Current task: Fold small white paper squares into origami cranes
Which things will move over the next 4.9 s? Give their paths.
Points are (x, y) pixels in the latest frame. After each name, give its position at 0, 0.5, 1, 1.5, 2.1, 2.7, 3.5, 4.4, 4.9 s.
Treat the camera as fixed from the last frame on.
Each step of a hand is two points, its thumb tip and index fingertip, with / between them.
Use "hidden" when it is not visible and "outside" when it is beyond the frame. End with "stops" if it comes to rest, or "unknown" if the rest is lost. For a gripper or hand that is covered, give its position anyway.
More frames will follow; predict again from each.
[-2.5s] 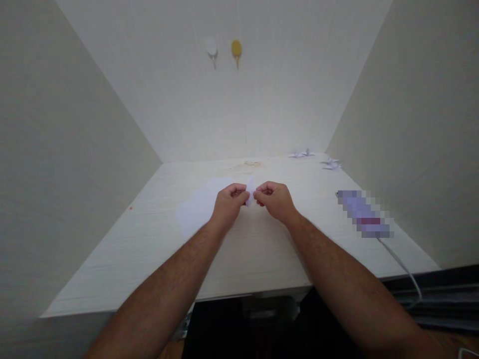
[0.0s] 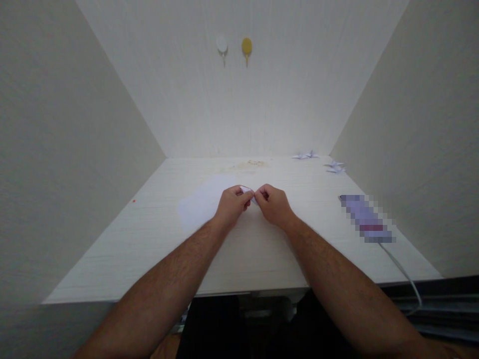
left hand: (255, 193)/(252, 196) (250, 190)/(246, 197) (253, 191)/(248, 189) stops
right hand: (257, 193)/(258, 200) (254, 193)/(256, 199) (255, 192)/(256, 194) (255, 192)/(256, 195) (259, 192)/(258, 192) (257, 192)/(258, 196) (261, 191)/(260, 189) (256, 192)/(253, 191) (256, 192)/(256, 189)

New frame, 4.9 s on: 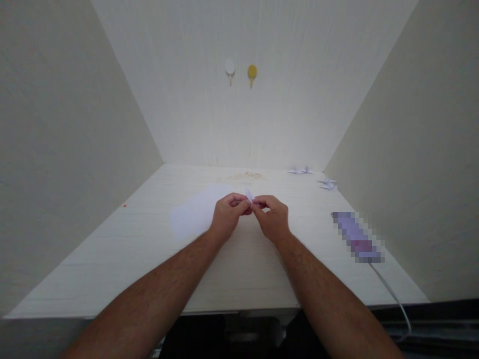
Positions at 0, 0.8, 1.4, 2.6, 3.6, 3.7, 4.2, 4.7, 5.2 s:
small white folded paper crane: (250, 198) (251, 200) (251, 201) (252, 204) (252, 206) (253, 208) (245, 200) stops
left hand: (251, 202)/(247, 202) (253, 204)/(248, 205) (251, 206)/(248, 205) (251, 202)/(247, 198) (251, 204)/(250, 210) (253, 205)/(251, 212) (250, 203)/(243, 198) (252, 205)/(244, 203) (252, 207)/(246, 203)

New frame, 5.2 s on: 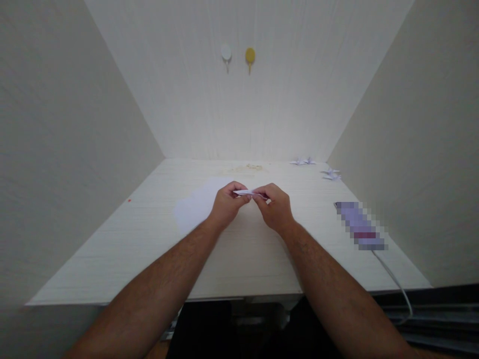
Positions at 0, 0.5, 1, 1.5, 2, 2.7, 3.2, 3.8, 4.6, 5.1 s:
left hand: (253, 197)/(247, 194) (252, 196)/(251, 196) (255, 194)/(255, 197) (256, 194)/(256, 199) (253, 199)/(254, 205) (249, 192)/(247, 198) (254, 195)/(250, 202) (251, 196)/(251, 198) stops
right hand: (255, 195)/(254, 195) (253, 195)/(253, 196) (253, 194)/(258, 195) (256, 191)/(256, 188) (258, 196)/(256, 197) (260, 203)/(244, 199) (256, 193)/(256, 195) (253, 196)/(254, 194) (256, 192)/(255, 193) (255, 200)/(258, 197)

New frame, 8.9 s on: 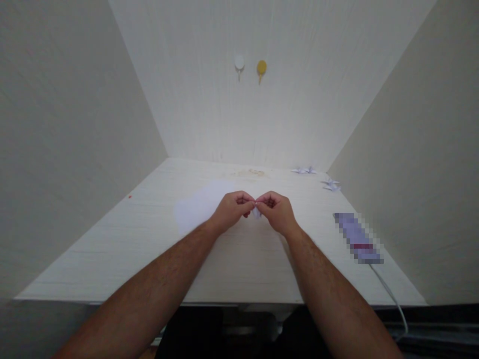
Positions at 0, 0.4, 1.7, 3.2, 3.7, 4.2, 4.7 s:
small white folded paper crane: (257, 209) (257, 212) (253, 199) stops

